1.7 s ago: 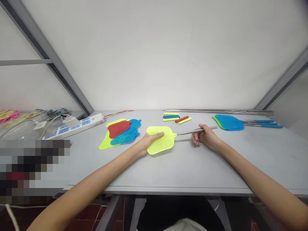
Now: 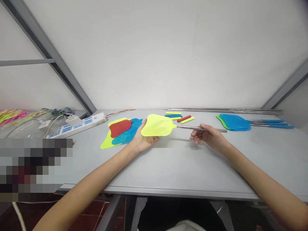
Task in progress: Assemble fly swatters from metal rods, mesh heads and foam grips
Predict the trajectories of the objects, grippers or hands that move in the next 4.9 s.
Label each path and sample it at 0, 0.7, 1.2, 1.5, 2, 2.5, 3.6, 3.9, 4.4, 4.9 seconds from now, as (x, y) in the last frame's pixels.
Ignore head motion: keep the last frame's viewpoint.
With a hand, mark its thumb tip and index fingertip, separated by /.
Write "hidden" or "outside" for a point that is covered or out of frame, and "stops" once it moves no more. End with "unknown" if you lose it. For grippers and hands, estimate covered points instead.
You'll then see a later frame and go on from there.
yellow mesh swatter head: (158, 126) (148, 122) (137, 118) (136, 117) (138, 118) (139, 115) (132, 116) (131, 118) (124, 127) (124, 128)
metal rod: (197, 128) (185, 130) (176, 127) (173, 134) (173, 135) (172, 138) (169, 139) stops
left hand: (152, 121)/(159, 123) (158, 124)/(167, 121) (152, 120)/(158, 118) (148, 119)/(160, 121) (153, 122)/(162, 124) (154, 122)/(164, 124) (164, 128)/(173, 134) (169, 134)/(174, 139) stops
right hand: (200, 124)/(194, 136) (192, 129)/(183, 136) (192, 128)/(189, 138) (186, 138)/(186, 149) (187, 141)/(188, 151) (185, 148)/(186, 160) (185, 154)/(189, 158) (184, 150)/(189, 155) (189, 131)/(186, 135) (188, 125)/(185, 120)

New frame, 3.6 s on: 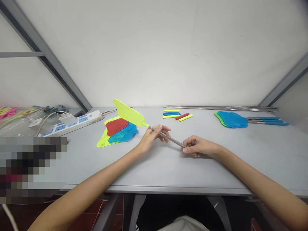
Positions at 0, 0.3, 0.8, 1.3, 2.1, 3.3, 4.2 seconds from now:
yellow mesh swatter head: (129, 114) (127, 115) (120, 125) (121, 126) (121, 126) (122, 144) (120, 143)
metal rod: (167, 137) (166, 135) (167, 135) (167, 136) (166, 135) (167, 129) (166, 129)
yellow foam grip: (186, 117) (186, 117) (186, 117) (185, 118) (188, 124) stops
left hand: (162, 125)/(171, 131) (168, 132)/(173, 137) (167, 132)/(172, 135) (167, 134)/(172, 136) (167, 133)/(171, 135) (164, 129)/(169, 127) (164, 128)/(169, 127)
right hand: (184, 151)/(188, 155) (183, 147)/(187, 153) (188, 128)/(185, 133) (187, 122)/(184, 118) (189, 119)/(188, 121) (188, 122)/(184, 123) (188, 122)/(183, 124)

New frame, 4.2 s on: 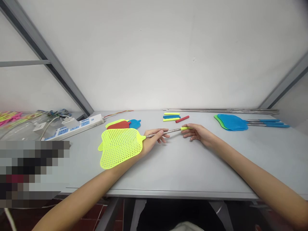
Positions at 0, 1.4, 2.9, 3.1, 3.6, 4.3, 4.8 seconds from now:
yellow mesh swatter head: (121, 146) (122, 145) (122, 142) (120, 140) (127, 115) (147, 97) (178, 89)
metal rod: (166, 132) (163, 136) (165, 139) (164, 139) (161, 131) (168, 124) (182, 121)
yellow foam grip: (186, 128) (178, 134) (182, 138) (182, 139) (180, 142) (177, 137) (186, 131)
left hand: (164, 131)/(168, 130) (165, 133)/(170, 133) (165, 133)/(173, 137) (164, 132)/(172, 137) (160, 128)/(168, 129) (165, 110)/(165, 115) (186, 104)/(179, 112)
right hand: (187, 125)/(182, 127) (182, 130)/(176, 132) (182, 130)/(178, 136) (181, 131)/(180, 142) (178, 137)/(173, 145) (177, 135)/(177, 143) (185, 128)/(186, 139)

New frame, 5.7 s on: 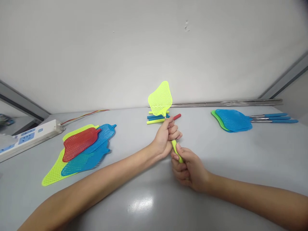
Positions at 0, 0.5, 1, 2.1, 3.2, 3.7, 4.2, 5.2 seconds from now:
yellow mesh swatter head: (160, 99) (157, 98) (167, 85) (167, 96) (167, 99) (166, 98) (165, 95) (167, 94)
metal rod: (169, 128) (164, 121) (175, 129) (177, 136) (177, 134) (177, 135) (177, 137) (177, 132)
left hand: (174, 118)/(168, 129) (175, 119)/(169, 132) (189, 105)/(181, 110) (171, 100)/(174, 117) (171, 104)/(179, 120) (170, 106)/(178, 122) (172, 105)/(180, 123) (174, 111)/(180, 122)
right hand: (176, 143)/(178, 159) (177, 143)/(179, 160) (182, 140)/(182, 161) (182, 139)/(184, 159) (183, 139)/(185, 159) (181, 142)/(185, 161) (180, 146)/(184, 164) (184, 138)/(182, 159)

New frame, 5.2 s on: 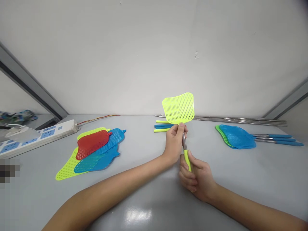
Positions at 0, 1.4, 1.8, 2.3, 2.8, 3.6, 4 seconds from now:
yellow mesh swatter head: (178, 108) (156, 86) (167, 78) (149, 78) (138, 79) (188, 116) (198, 136)
metal rod: (184, 142) (172, 124) (178, 124) (174, 131) (179, 115) (220, 134) (234, 154)
yellow foam grip: (188, 160) (180, 146) (182, 146) (182, 150) (199, 135) (243, 149) (262, 171)
left hand: (184, 122)/(187, 133) (167, 100)/(175, 107) (163, 83)/(171, 83) (125, 77)/(142, 64) (120, 76)/(127, 51) (177, 111)/(180, 103) (188, 130)/(191, 122)
right hand: (190, 148)/(188, 169) (184, 152)/(181, 160) (183, 152)/(182, 158) (185, 152)/(182, 159) (196, 141)/(191, 147) (193, 142)/(188, 143) (195, 141)/(193, 144)

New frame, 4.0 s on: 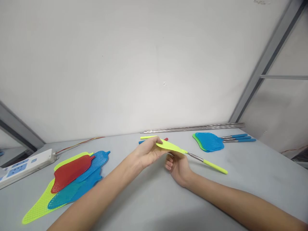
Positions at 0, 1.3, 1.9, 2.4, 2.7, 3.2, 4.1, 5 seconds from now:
yellow mesh swatter head: (170, 147) (209, 137) (210, 140) stops
metal rod: (197, 157) (227, 137) (229, 140) stops
yellow foam grip: (215, 167) (240, 137) (242, 139) stops
red foam grip: (166, 140) (166, 140) (166, 140) (166, 140) (166, 140) (166, 140) (166, 140) (149, 151)
left hand: (162, 144)/(165, 136) (201, 128)/(201, 129) (203, 134)/(198, 132) (206, 137)/(197, 132) (205, 134)/(196, 129) (164, 144)/(168, 142) (121, 175)/(129, 171) (122, 185)/(132, 173)
right hand: (172, 152)/(171, 155) (174, 149)/(170, 151) (173, 150)/(170, 151) (173, 149)/(170, 152) (172, 151)/(169, 152) (168, 154)/(169, 157) (167, 148)/(167, 144) (160, 152)/(163, 145)

